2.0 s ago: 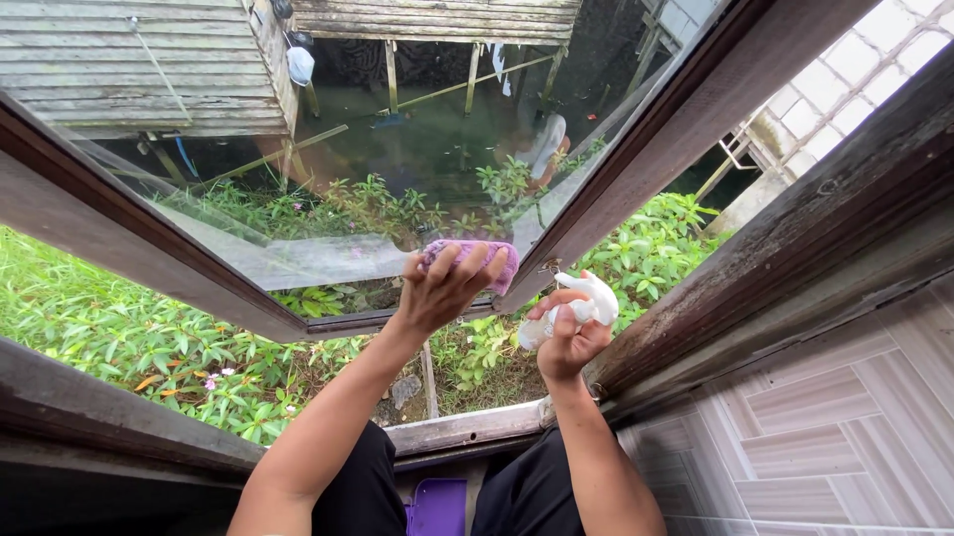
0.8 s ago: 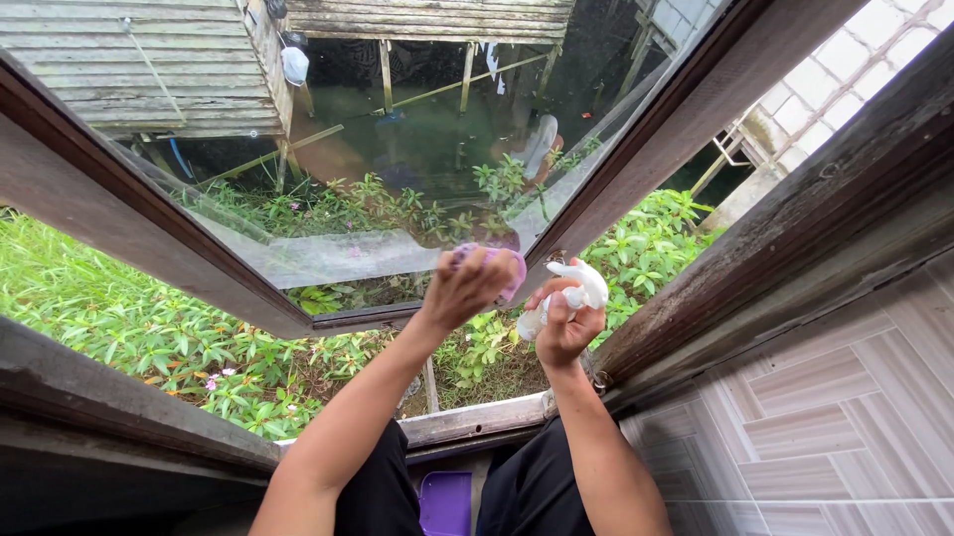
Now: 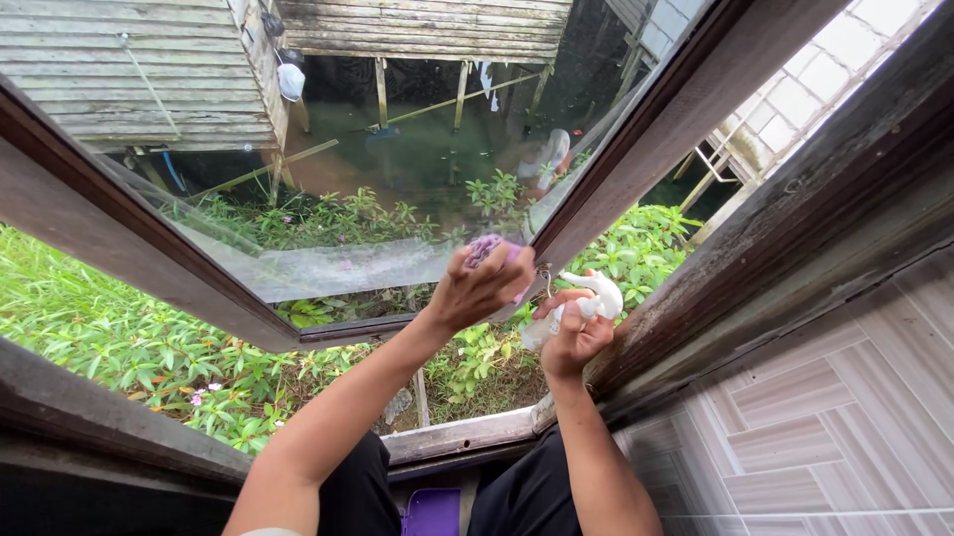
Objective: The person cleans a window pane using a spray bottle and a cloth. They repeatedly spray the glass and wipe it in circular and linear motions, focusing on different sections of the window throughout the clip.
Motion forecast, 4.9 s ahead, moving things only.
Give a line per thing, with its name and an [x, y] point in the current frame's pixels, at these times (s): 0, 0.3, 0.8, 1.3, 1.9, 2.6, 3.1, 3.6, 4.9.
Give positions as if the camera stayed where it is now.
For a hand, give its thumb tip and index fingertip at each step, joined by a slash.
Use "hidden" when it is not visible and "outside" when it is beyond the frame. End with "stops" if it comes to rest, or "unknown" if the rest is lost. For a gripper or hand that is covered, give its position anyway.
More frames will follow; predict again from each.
purple cloth: [495, 264] [464, 287] [371, 253] [374, 262] [374, 264] [393, 269] [394, 267] [396, 266] [439, 295]
white spray bottle: [575, 308] [575, 311] [575, 313] [557, 312] stops
left hand: [515, 268]/[519, 264] [471, 287]/[478, 287] [384, 237]/[393, 233] [372, 250]/[391, 246] [367, 256]/[394, 247] [382, 262]/[410, 248] [376, 265]/[410, 250] [375, 264]/[410, 247] [436, 290]/[443, 291]
right hand: [570, 300]/[573, 275] [572, 302]/[581, 273] [575, 308]/[585, 277] [554, 306]/[564, 278] [544, 305]/[554, 277] [543, 306]/[553, 276] [543, 306]/[553, 276] [543, 309]/[554, 277] [549, 310]/[554, 290]

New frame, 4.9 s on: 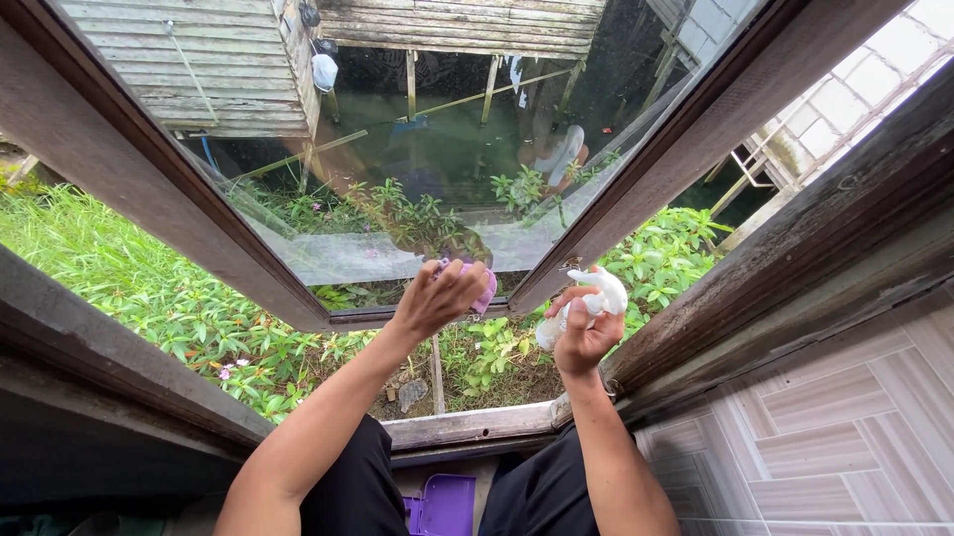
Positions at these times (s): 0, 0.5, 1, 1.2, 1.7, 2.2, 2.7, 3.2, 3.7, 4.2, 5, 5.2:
purple cloth: [468, 283] [476, 226] [465, 281] [428, 275] [439, 227] [437, 244] [426, 235] [392, 250] [368, 241] [309, 220] [293, 214] [266, 197]
white spray bottle: [584, 305] [591, 302] [595, 305] [589, 304] [555, 295] [489, 264] [482, 251] [421, 278] [404, 266] [346, 250] [333, 252] [307, 237]
left hand: [465, 279]/[472, 279] [472, 217]/[479, 216] [448, 275]/[467, 278] [420, 266]/[439, 264] [446, 217]/[461, 219] [441, 249]/[450, 243] [422, 248]/[439, 237] [379, 264]/[389, 261] [357, 254]/[367, 247] [292, 233]/[310, 230] [274, 225]/[291, 222] [261, 212]/[274, 205]
right hand: [579, 301]/[586, 282] [586, 299]/[597, 271] [593, 299]/[605, 270] [588, 296]/[600, 269] [530, 280]/[570, 260] [450, 256]/[500, 238] [453, 238]/[487, 231] [426, 272]/[415, 256] [418, 262]/[404, 241] [357, 239]/[347, 222] [347, 237]/[334, 222] [323, 214]/[304, 196]

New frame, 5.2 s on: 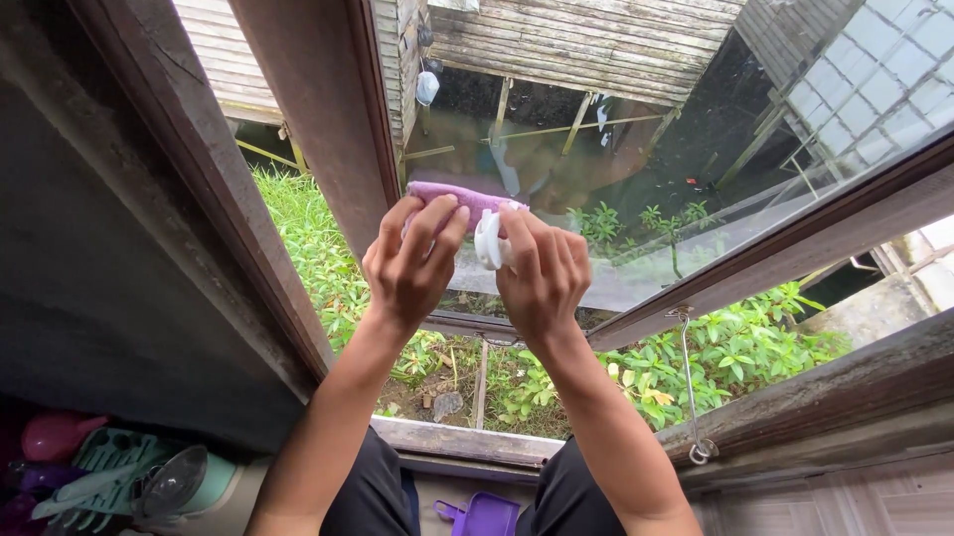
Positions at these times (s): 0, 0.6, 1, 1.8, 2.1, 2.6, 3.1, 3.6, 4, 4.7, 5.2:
purple cloth: [464, 203] [467, 271] [504, 275] [557, 289] [560, 299] [644, 273] [595, 310] [624, 226] [678, 243] [591, 302] [639, 237]
white spray bottle: [492, 243] [482, 293] [527, 294] [584, 310] [578, 317] [685, 328] [720, 339] [714, 337] [722, 340] [734, 349] [739, 346]
left hand: [451, 214]/[464, 210] [451, 281]/[460, 282] [483, 282]/[502, 279] [540, 292]/[549, 292] [542, 297]/[547, 302] [624, 275]/[635, 271] [576, 312]/[589, 314] [601, 224]/[616, 216] [672, 253]/[710, 229] [584, 308]/[593, 315] [636, 239]/[666, 234]
right hand: [509, 225]/[501, 208] [497, 289]/[487, 275] [543, 292]/[536, 276] [575, 304]/[588, 291] [578, 317]/[584, 303] [661, 303]/[700, 303] [712, 316]/[746, 319] [703, 312]/[732, 312] [715, 319]/[748, 323] [721, 328]/[754, 328] [727, 321]/[753, 326]

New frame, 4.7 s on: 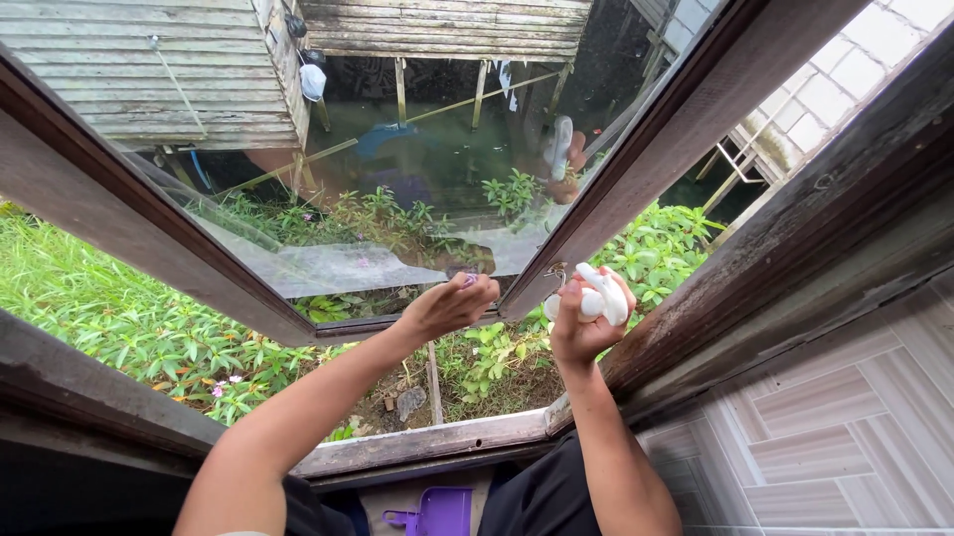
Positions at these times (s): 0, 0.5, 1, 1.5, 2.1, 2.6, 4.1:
purple cloth: [470, 280] [469, 209] [478, 280] [461, 231] [462, 258] [419, 212] [389, 217]
white spray bottle: [590, 299] [589, 297] [594, 301] [592, 299] [592, 301] [585, 301] [550, 291]
left hand: [464, 287]/[474, 292] [470, 210]/[491, 200] [482, 287]/[492, 288] [459, 235]/[486, 227] [468, 263]/[492, 262] [436, 210]/[460, 208] [413, 214]/[427, 215]
right hand: [576, 282]/[605, 275] [573, 275]/[599, 273] [580, 281]/[610, 275] [579, 284]/[607, 279] [578, 285]/[606, 280] [571, 283]/[594, 277] [533, 278]/[551, 259]

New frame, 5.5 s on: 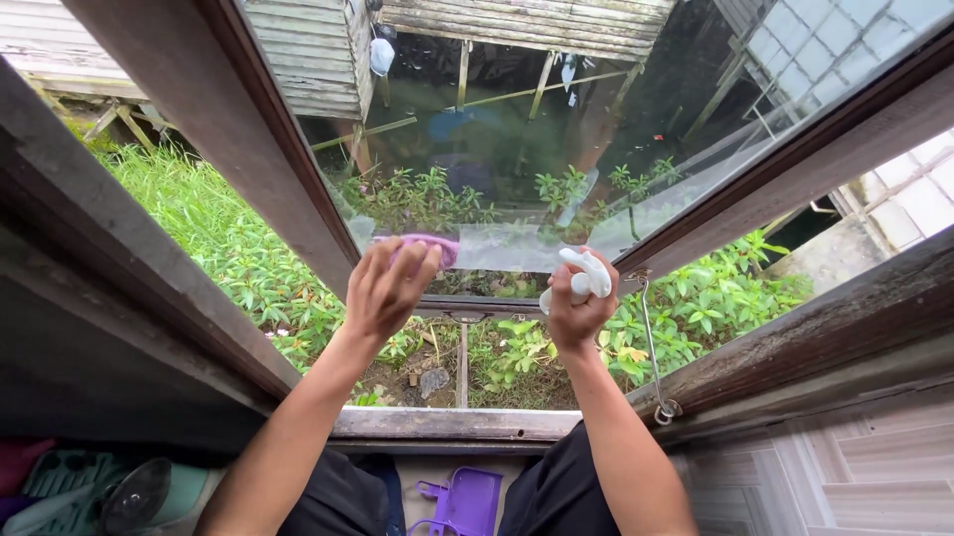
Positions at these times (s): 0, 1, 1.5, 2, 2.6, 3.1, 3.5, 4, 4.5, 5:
purple cloth: [419, 250] [434, 277] [507, 289] [511, 274] [489, 281] [501, 282] [498, 278] [515, 295] [620, 245] [611, 236]
white spray bottle: [577, 281] [553, 286] [550, 292] [561, 296] [525, 302] [520, 311] [520, 311] [499, 328] [514, 322] [470, 293]
left hand: [423, 250]/[431, 252] [425, 280]/[445, 276] [495, 302]/[496, 279] [540, 352]/[517, 302] [508, 333]/[503, 324] [505, 347]/[495, 315] [496, 343]/[501, 276] [490, 344]/[514, 292] [473, 348]/[499, 293] [464, 338]/[487, 291]
right hand: [563, 266]/[583, 251] [526, 275]/[548, 254] [516, 293]/[547, 259] [536, 281]/[565, 252] [524, 285]/[547, 257] [534, 285]/[548, 260] [527, 295]/[542, 268] [518, 322]/[526, 280] [621, 268]/[636, 248] [632, 241]/[630, 230]

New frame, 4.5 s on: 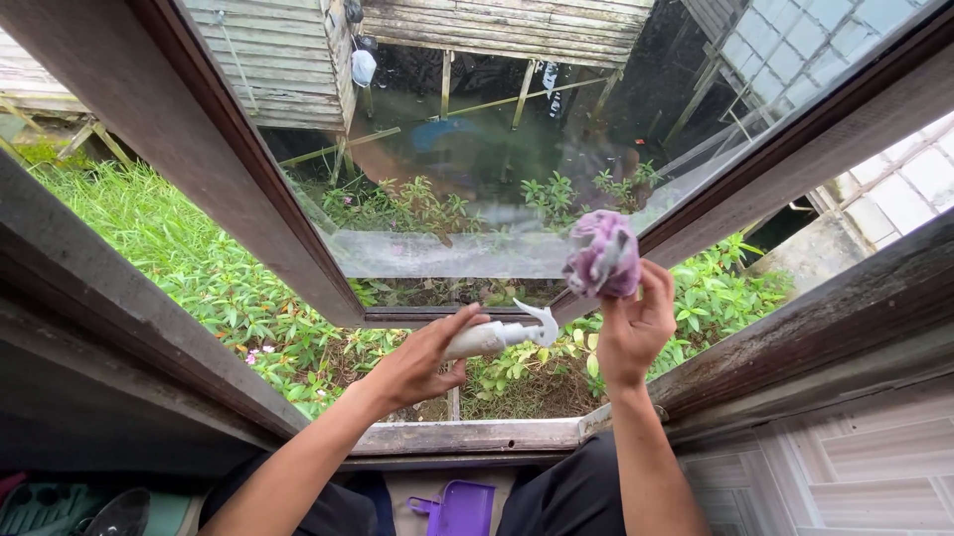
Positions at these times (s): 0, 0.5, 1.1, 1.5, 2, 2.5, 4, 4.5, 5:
purple cloth: [602, 255] [593, 245] [597, 233] [523, 288] [586, 262] [598, 255] [555, 292] [585, 233] [495, 292]
white spray bottle: [499, 335] [453, 308] [295, 273] [299, 286] [303, 280] [306, 281] [336, 282] [333, 278] [313, 277]
left hand: [459, 363]/[483, 306] [448, 354]/[471, 305] [334, 288]/[321, 251] [347, 293]/[328, 266] [336, 287]/[310, 268] [340, 282]/[317, 272] [362, 294]/[347, 278] [363, 293]/[344, 284] [343, 290]/[324, 278]
right hand: [604, 278]/[618, 258] [614, 249]/[612, 239] [593, 226]/[584, 223] [522, 289]/[507, 291] [577, 258]/[572, 266] [593, 246]/[605, 245] [558, 282]/[560, 293] [591, 223]/[595, 218] [485, 295]/[480, 291]

